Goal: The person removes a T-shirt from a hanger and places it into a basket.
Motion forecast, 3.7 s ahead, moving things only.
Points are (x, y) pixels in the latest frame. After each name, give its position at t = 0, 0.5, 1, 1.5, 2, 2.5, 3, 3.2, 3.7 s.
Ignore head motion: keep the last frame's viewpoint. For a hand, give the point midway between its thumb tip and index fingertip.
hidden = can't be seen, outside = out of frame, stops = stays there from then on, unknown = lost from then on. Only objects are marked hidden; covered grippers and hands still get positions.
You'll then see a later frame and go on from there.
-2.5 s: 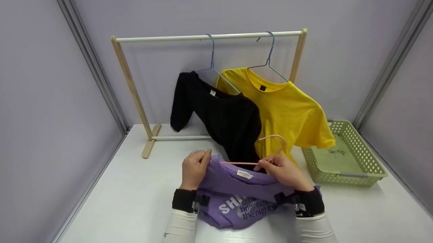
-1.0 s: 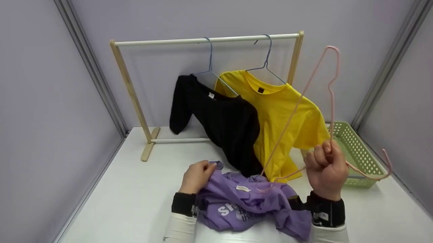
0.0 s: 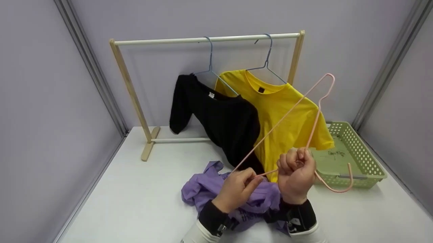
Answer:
purple T-shirt: (244, 206) (244, 206) (244, 206) (244, 206) (230, 199) (231, 201) (230, 203) (242, 204) (291, 165)
pink wire hanger: (298, 143) (290, 135) (240, 116) (177, 105) (152, 95) (149, 89) (145, 82) (142, 79) (138, 71)
left hand: (259, 179) (252, 176) (223, 161) (185, 150) (165, 130) (159, 110) (156, 100) (155, 96) (150, 88)
right hand: (303, 154) (290, 149) (275, 141) (242, 161) (230, 196) (228, 200) (235, 193) (243, 186) (298, 145)

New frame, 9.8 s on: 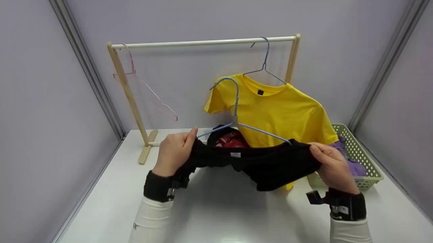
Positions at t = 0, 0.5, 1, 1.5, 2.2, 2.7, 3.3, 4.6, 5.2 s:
black T-shirt with red print: hidden (241, 176) (236, 182) (236, 183) (234, 182) stops
blue wire hanger: hidden (235, 150) (247, 161) (253, 171) (256, 171) (258, 170) (269, 155) (312, 137) (299, 143)

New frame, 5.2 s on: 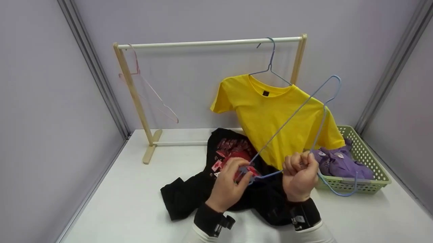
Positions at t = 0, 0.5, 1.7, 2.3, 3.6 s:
black T-shirt with red print: (244, 189) (244, 189) (244, 189) (244, 189) (244, 151)
blue wire hanger: (304, 145) (299, 148) (238, 124) (203, 115) (175, 95)
left hand: (250, 167) (264, 180) (226, 164) (208, 157) (189, 113)
right hand: (307, 158) (302, 161) (268, 148) (244, 179) (260, 129)

